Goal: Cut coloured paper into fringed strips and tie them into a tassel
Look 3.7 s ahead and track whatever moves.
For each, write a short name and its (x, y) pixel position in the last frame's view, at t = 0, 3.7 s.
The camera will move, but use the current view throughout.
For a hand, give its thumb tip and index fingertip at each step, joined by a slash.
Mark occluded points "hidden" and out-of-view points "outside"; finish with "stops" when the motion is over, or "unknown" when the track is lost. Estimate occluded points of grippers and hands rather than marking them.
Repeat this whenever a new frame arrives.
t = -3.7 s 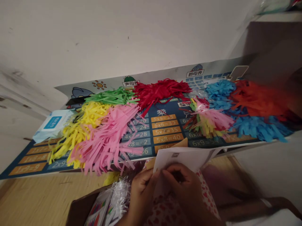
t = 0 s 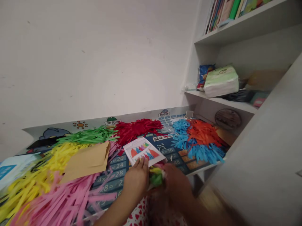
white packet with tassel picture: (143, 153) (145, 210)
left hand: (143, 172)/(146, 160) (124, 215)/(124, 201)
right hand: (167, 176)/(162, 168) (159, 202)/(162, 190)

